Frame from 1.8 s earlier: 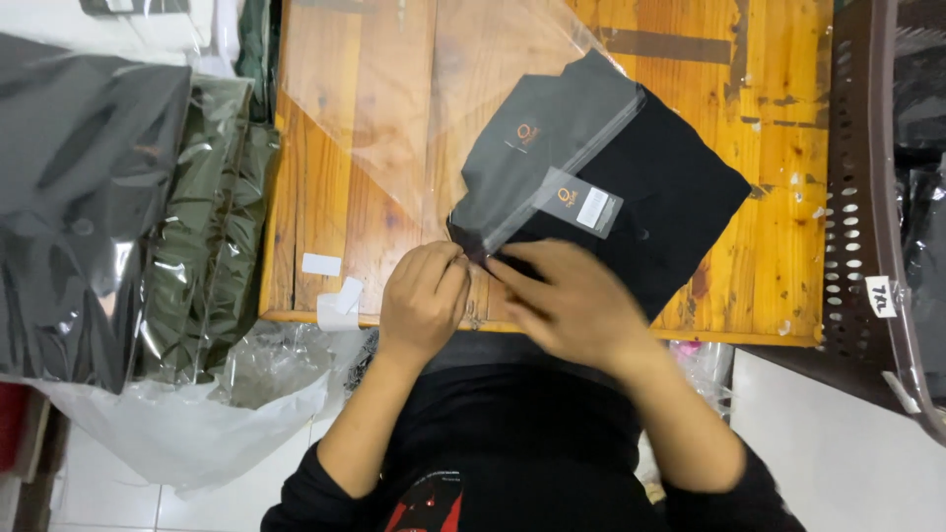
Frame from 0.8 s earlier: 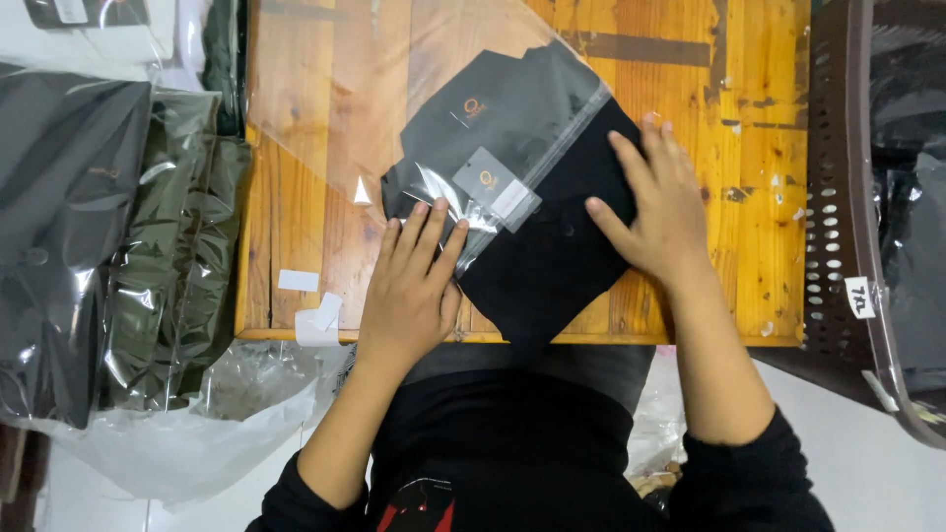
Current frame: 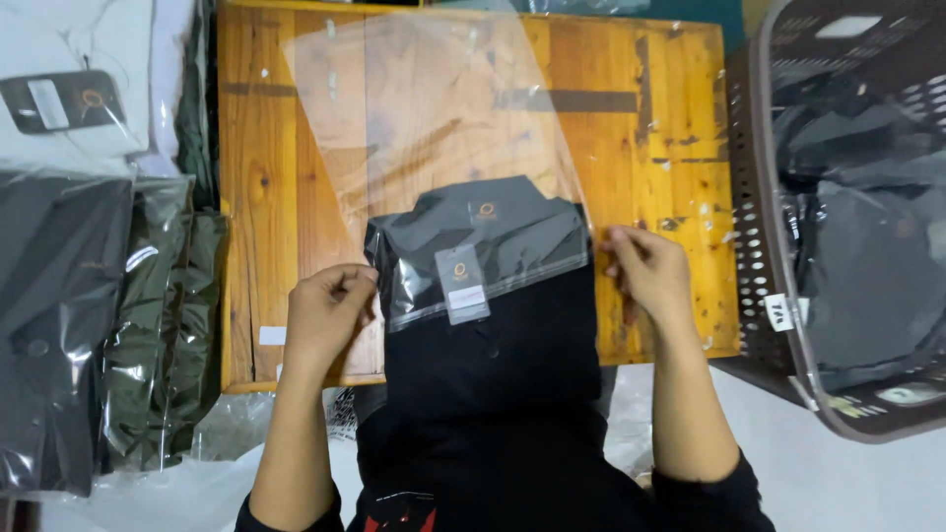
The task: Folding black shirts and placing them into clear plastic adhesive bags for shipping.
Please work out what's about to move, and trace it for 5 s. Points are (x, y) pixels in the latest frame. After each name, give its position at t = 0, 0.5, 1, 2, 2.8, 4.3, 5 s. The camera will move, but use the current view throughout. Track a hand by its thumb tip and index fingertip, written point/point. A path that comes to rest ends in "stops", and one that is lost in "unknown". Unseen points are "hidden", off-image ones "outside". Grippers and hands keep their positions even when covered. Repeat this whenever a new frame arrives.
folded black shirt with hang tag: (485, 296) (485, 296) (485, 296) (502, 297) (497, 191) (500, 195) (510, 203)
clear plastic adhesive bag: (440, 163) (467, 166) (499, 174) (500, 258) (496, 187) (511, 221) (516, 223)
left hand: (365, 277)/(369, 276) (375, 281)/(377, 278) (382, 272)/(381, 270) (395, 377)/(398, 379) (389, 286)/(389, 281) (412, 213)/(406, 177) (410, 202)/(413, 156)
right hand: (615, 241)/(608, 238) (595, 272)/(595, 266) (612, 276)/(606, 269) (606, 363)/(605, 344) (604, 284)/(612, 255) (578, 179)/(591, 120) (531, 386)/(516, 346)

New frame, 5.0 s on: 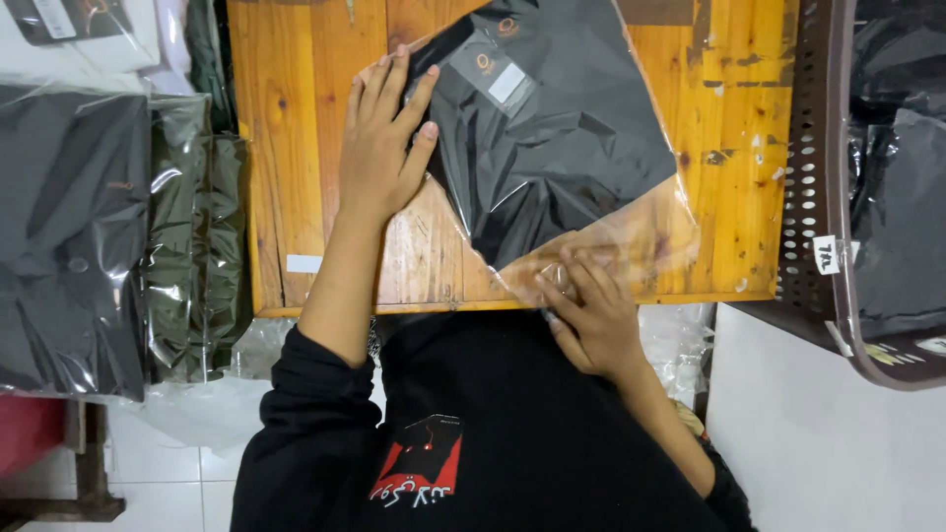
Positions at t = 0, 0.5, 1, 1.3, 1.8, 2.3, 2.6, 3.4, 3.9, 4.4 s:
left hand: (434, 122)/(437, 69) (435, 119)/(437, 72) (436, 119)/(436, 71) (435, 119)/(435, 72) (434, 118)/(434, 71) (437, 117)/(442, 73) (439, 118)/(441, 71) (431, 114)/(427, 60) (442, 119)/(425, 59) (512, 177)/(503, 99)
right hand: (554, 319)/(540, 279) (536, 338)/(541, 268) (574, 300)/(577, 281) (596, 310)/(588, 297) (552, 321)/(555, 278) (495, 326)/(494, 252) (507, 323)/(502, 262) (486, 329)/(474, 240) (520, 327)/(509, 266) (596, 131)/(622, 57)

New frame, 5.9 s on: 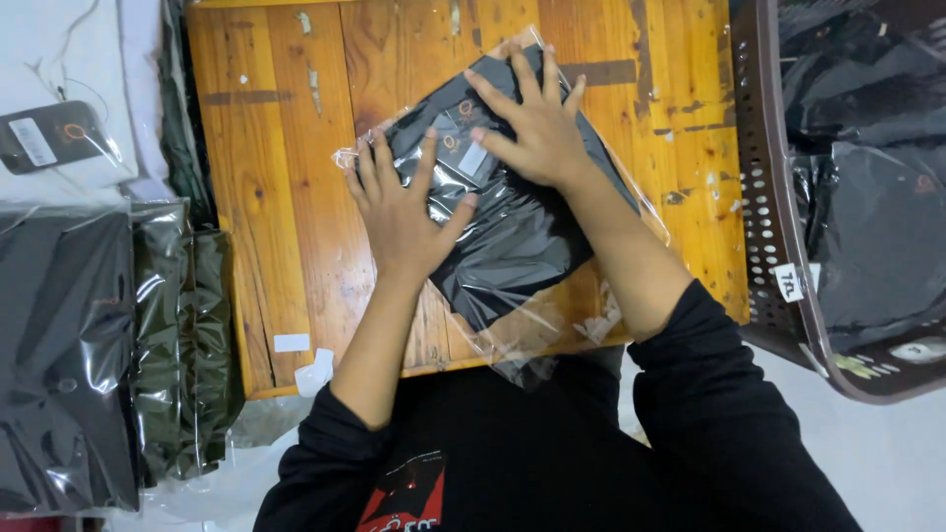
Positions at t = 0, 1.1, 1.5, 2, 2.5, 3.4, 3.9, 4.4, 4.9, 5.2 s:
folded black shirt with hang tag: (500, 185) (488, 188) (505, 183) (457, 208) (487, 180) (480, 173) stops
clear plastic adhesive bag: (506, 204) (497, 211) (518, 207) (474, 229) (498, 213) (490, 197) (492, 207) (489, 206) (488, 196) (488, 195)
left hand: (471, 192)/(427, 129) (421, 268)/(386, 246) (428, 232)/(436, 228) (451, 236)/(440, 219) (431, 205)/(410, 143) (445, 345)/(450, 305) (441, 371)/(448, 367) (455, 377)/(451, 372) (507, 314)/(506, 304) (510, 318)/(507, 303)
right hand: (473, 131)/(473, 70) (568, 232)/(577, 188) (445, 337)/(483, 242) (520, 300)/(462, 243) (632, 208)/(670, 154) (593, 279)/(597, 235) (525, 334)/(524, 325) (545, 348)/(564, 291) (550, 367)/(544, 344) (510, 324)/(510, 273)

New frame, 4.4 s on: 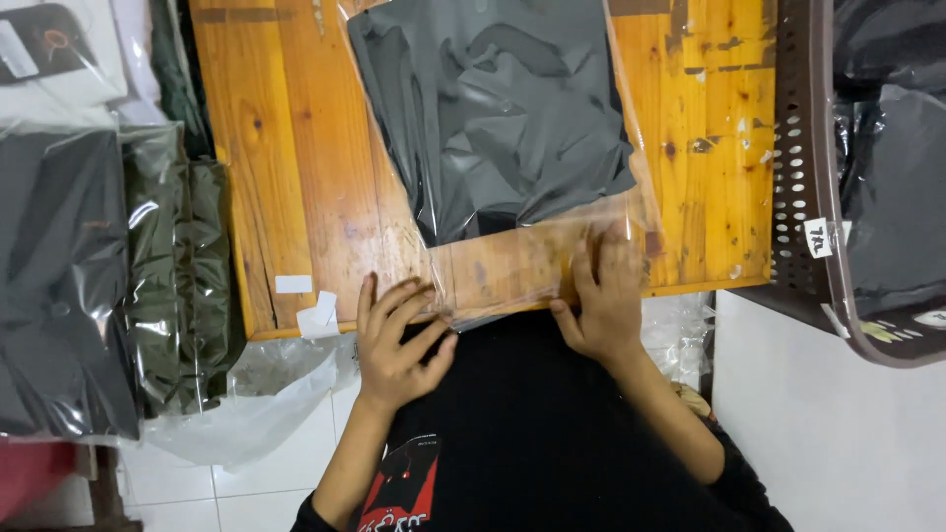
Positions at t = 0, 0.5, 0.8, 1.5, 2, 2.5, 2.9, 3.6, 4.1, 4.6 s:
folded black shirt with hang tag: (491, 111) (491, 111) (489, 103) (491, 91) (499, 98) (497, 103) (493, 95) (486, 100) (482, 100) (480, 71)
clear plastic adhesive bag: (500, 145) (498, 133) (497, 130) (499, 122) (504, 132) (501, 135) (500, 137) (498, 144) (493, 144) (493, 109)
left hand: (458, 324)/(454, 319) (515, 259)/(513, 249) (517, 262)/(515, 246) (505, 260)/(455, 199) (492, 239)/(457, 163) (516, 167)/(484, 89) (510, 124)/(478, 50) (492, 69)/(467, 3) (489, 79)/(462, 5) (506, 207)/(472, 143)
right hand: (552, 299)/(576, 240) (556, 319)/(551, 296) (517, 271)/(519, 217) (540, 226)/(580, 156) (603, 218)/(615, 173) (500, 147)/(516, 69) (545, 75)/(557, 10) (479, 56)/outside (507, 50)/outside (565, 147)/(564, 91)

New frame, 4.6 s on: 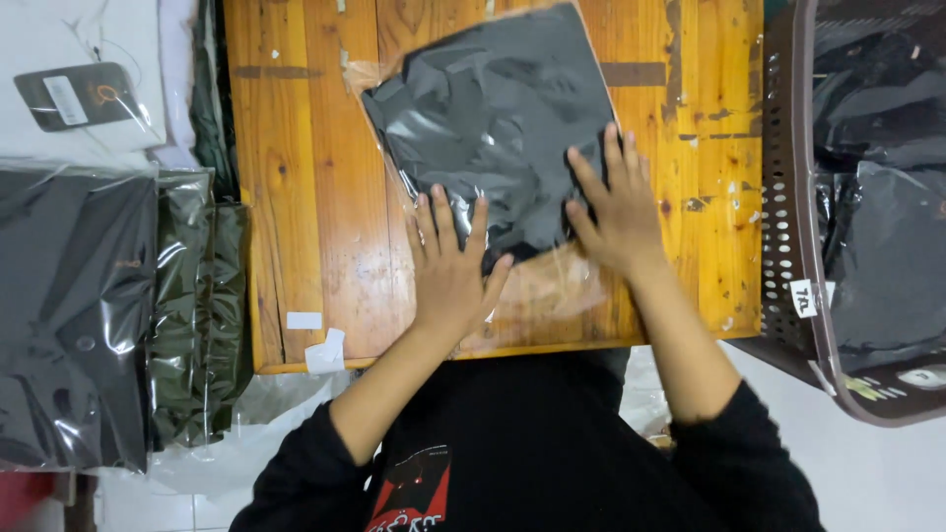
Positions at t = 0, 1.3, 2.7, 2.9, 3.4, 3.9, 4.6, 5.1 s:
folded black shirt with hang tag: (495, 136) (510, 171) stops
clear plastic adhesive bag: (503, 163) (528, 190) (532, 194) (530, 194) (518, 197) (512, 205) (505, 201) (505, 201)
thin adhesive backing strip: hidden (605, 264) (608, 267) (604, 270) (712, 310) hidden hidden hidden
left hand: (512, 256)/(483, 196) (486, 345)/(499, 319) (490, 344)/(501, 323) (491, 343)/(500, 323) (479, 353)/(471, 341) (444, 356)/(422, 319) (414, 304)/(421, 301) (420, 299)/(398, 290)
right hand: (569, 202)/(570, 152) (510, 344)/(506, 337) (513, 334)/(502, 327) (525, 336)/(509, 338) (833, 350)/(865, 351) (892, 354)/(909, 343) (641, 243)/(637, 254) (645, 242)/(643, 254)

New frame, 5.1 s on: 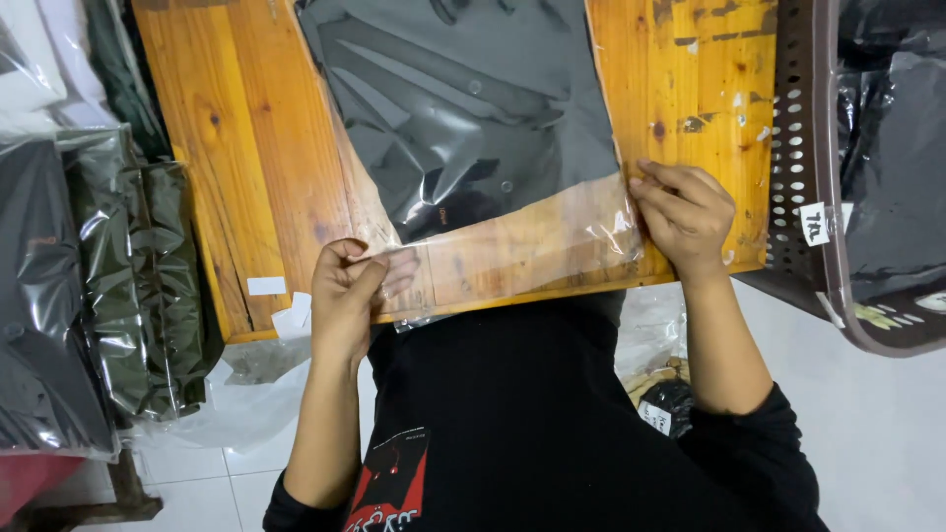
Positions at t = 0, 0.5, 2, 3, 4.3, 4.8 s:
clear plastic adhesive bag: (467, 140) (467, 139) (458, 127) (457, 115) (457, 111) (454, 95)
left hand: (386, 258)/(362, 249) (376, 254)/(356, 247) (380, 267)/(378, 271) (386, 256)/(373, 244) (371, 233)/(358, 226) (458, 224)/(437, 163)
right hand: (631, 177)/(628, 190) (624, 179)/(623, 190) (617, 203)/(609, 211) (612, 182)/(612, 167) (615, 170)/(618, 166) (560, 171)/(574, 103)

